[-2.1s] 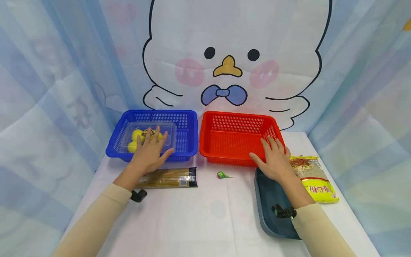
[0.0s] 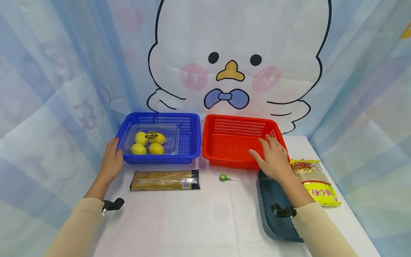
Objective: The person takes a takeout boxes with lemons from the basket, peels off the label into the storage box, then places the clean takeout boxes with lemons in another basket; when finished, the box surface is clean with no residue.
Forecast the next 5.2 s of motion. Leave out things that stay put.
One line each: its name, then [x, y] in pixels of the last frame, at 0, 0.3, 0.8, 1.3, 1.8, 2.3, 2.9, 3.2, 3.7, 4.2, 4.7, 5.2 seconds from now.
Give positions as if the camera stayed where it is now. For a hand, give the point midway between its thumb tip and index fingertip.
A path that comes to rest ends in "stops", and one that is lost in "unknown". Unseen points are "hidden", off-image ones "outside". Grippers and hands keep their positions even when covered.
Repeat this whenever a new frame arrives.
right hand: [255, 145] [249, 143] [238, 138] [221, 134] [205, 135] [188, 139] [182, 138] [180, 138] [179, 137] [179, 137] [177, 136] [173, 136]

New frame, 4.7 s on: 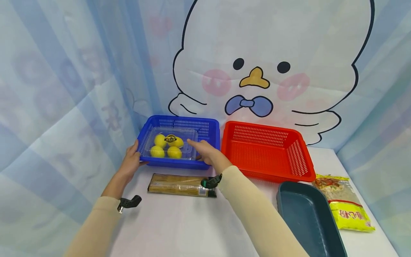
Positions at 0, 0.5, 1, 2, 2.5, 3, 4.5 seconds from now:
clear plastic takeout box with lemons: [171, 143] [171, 143] [171, 142] [178, 136] [180, 137] [186, 140] [215, 181]
black and gold label sticker: [171, 138] [171, 138] [171, 137] [177, 129] [181, 130] [188, 132] [214, 173]
right hand: [195, 141] [192, 141] [195, 141] [200, 138] [202, 139] [209, 143] [241, 183]

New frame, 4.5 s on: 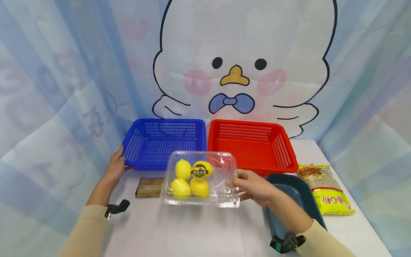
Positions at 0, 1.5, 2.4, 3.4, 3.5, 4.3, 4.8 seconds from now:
clear plastic takeout box with lemons: [201, 178] [210, 214] stops
black and gold label sticker: [200, 171] [206, 208] [209, 210] stops
left hand: [124, 149] [125, 150] [134, 156] [187, 193] stops
right hand: [226, 179] [240, 217] [242, 223] [242, 212] [240, 210] [218, 209] [208, 208]

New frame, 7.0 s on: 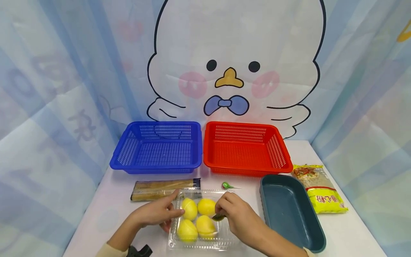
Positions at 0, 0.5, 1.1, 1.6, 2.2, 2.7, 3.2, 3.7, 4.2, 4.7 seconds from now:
black and gold label sticker: [218, 217] [239, 207] [268, 203] [278, 212] [276, 219] stops
right hand: [220, 210] [240, 202] [269, 198] [277, 205] [272, 212] [272, 205] [274, 195] [280, 177] [288, 163] [282, 162]

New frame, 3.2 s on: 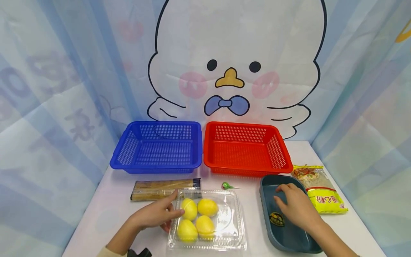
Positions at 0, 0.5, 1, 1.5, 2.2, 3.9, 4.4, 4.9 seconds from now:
clear plastic takeout box with lemons: [207, 218] [206, 218] [207, 218] [207, 219] [209, 218] [251, 149] [250, 145] [247, 151]
left hand: [184, 199] [183, 199] [183, 198] [181, 209] [182, 215] [226, 151] [228, 139] [228, 146]
right hand: [274, 195] [280, 177] [288, 163] [282, 162] stops

